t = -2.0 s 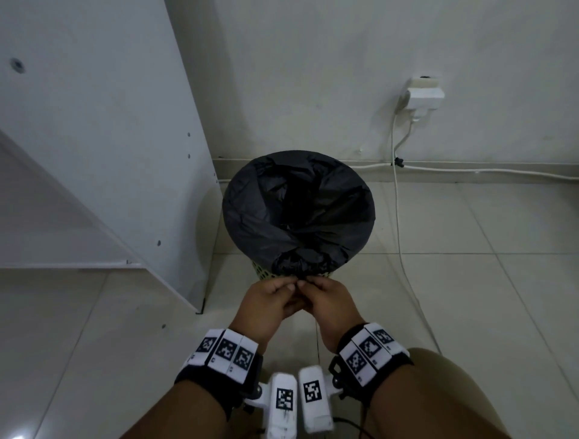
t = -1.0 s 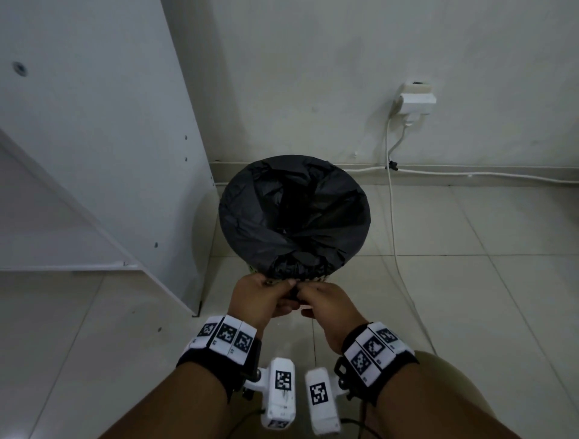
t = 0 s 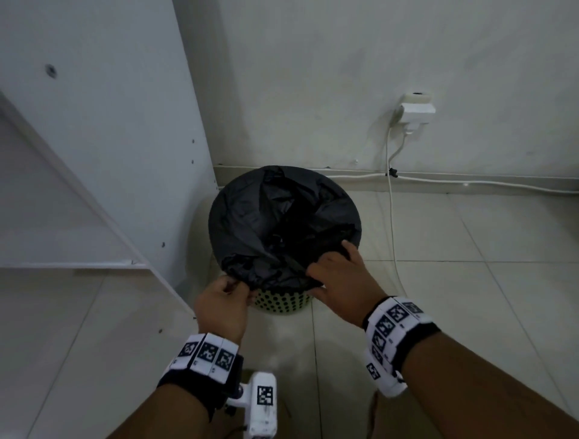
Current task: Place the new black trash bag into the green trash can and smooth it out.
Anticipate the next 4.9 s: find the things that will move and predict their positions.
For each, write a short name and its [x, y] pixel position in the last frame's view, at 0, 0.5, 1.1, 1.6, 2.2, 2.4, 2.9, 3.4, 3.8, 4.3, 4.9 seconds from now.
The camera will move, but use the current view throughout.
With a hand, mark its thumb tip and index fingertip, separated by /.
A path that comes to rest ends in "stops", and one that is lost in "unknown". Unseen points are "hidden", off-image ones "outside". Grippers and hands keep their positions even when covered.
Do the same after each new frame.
black trash bag: [285, 226] [284, 232] [284, 229] [285, 228] [285, 226] [287, 225] [294, 224] [295, 222] stops
green perforated trash can: [281, 297] [271, 304] [263, 299] [263, 298] [264, 296] [264, 295] [277, 295] stops
left hand: [247, 282]/[248, 283] [227, 278]/[228, 269] [227, 258]/[241, 265] [233, 255]/[231, 265] [236, 257]/[237, 258] [233, 255]/[237, 260] [242, 256]/[247, 263] [246, 250]/[240, 252] [244, 249]/[241, 257] [246, 254]/[253, 255] [244, 247]/[239, 247]
right hand: [309, 294]/[314, 282] [280, 303]/[294, 298] [274, 295]/[286, 290] [274, 294]/[286, 290] [275, 292]/[286, 288] [272, 290]/[284, 288] [294, 287]/[308, 285] stops

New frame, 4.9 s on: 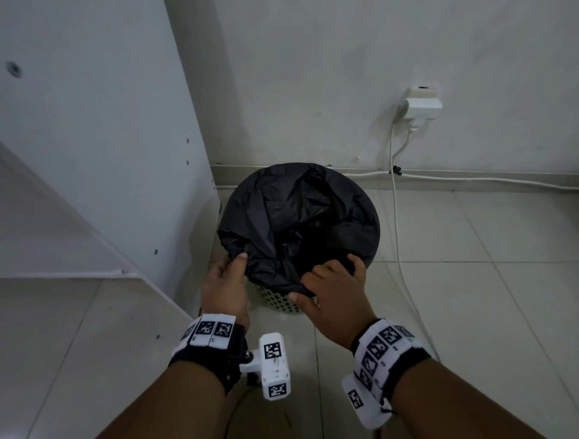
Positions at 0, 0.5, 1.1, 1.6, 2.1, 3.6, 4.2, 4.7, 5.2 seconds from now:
green perforated trash can: [280, 300] [279, 300] [280, 299] [280, 298] [296, 298] [292, 305] stops
left hand: [241, 252]/[237, 252] [240, 252]/[245, 256] [239, 250]/[251, 264] [243, 245]/[239, 248] [270, 254]/[271, 259] [256, 264]/[256, 257] [268, 274]/[269, 267] [270, 274]/[269, 269] [251, 266]/[255, 257]
right hand: [293, 293]/[309, 295] [293, 291]/[310, 293] [293, 291]/[309, 292] [293, 285]/[305, 286] [340, 256]/[338, 262] [345, 267]/[340, 270] [328, 275]/[324, 276] [317, 276]/[318, 274] [336, 271]/[334, 268]

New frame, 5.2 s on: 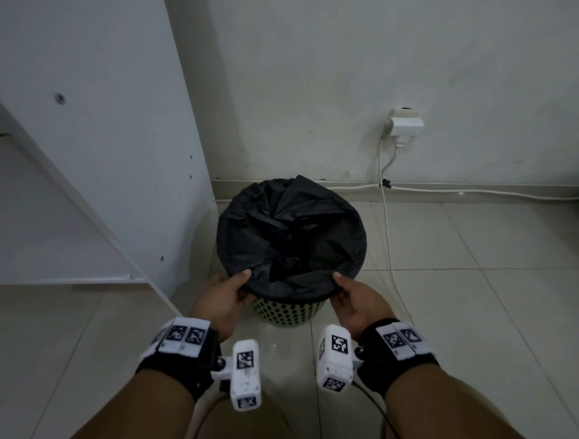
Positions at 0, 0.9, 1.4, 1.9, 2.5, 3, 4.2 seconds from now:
black trash bag: [291, 239] [285, 239] [288, 243] [296, 250] [297, 254] [310, 272] [310, 293]
green perforated trash can: [289, 310] [293, 311] [289, 315] [293, 321] [295, 327] [310, 291] [307, 296]
left hand: [250, 272]/[253, 263] [262, 276]/[268, 277] [249, 272]/[254, 272] [258, 287]/[262, 279] [269, 302]/[265, 284] [311, 352]/[294, 326] [225, 304]/[220, 278]
right hand: [330, 276]/[328, 274] [317, 282]/[314, 283] [337, 275]/[330, 278] [349, 271]/[340, 276] [341, 285]/[340, 285] [375, 290]/[372, 279] [269, 268]/[281, 266]

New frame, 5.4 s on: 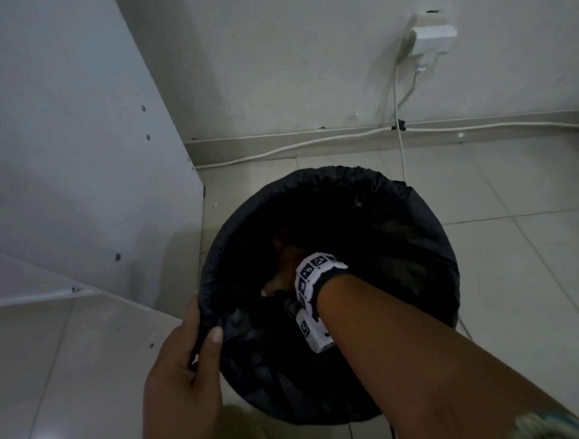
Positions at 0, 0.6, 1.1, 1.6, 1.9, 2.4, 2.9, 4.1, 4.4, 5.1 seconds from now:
black trash bag: [330, 290] [310, 282] [292, 286] [295, 281] [287, 279] [283, 282] [295, 275] [336, 299] [335, 290] [318, 266]
green perforated trash can: [330, 297] [311, 287] [300, 293] [305, 285] [298, 283] [294, 286] [298, 279] [334, 305] [331, 293] [318, 271]
left hand: [218, 329]/[207, 289] [218, 301]/[202, 271] [341, 273]/[333, 257] [330, 255]/[318, 257] [329, 272]/[310, 215] [325, 273]/[304, 221] [332, 260]/[316, 257] [220, 323]/[205, 285] [224, 306]/[208, 263] [220, 272]/[212, 235]
right hand: [267, 295]/[271, 232] [405, 257]/[413, 241] [400, 249]/[404, 240] [402, 232]/[407, 226] [393, 233]/[403, 228] [390, 235]/[401, 230] [393, 231]/[405, 228] [295, 305]/[311, 291] [290, 263]/[294, 270] [301, 240]/[307, 250]

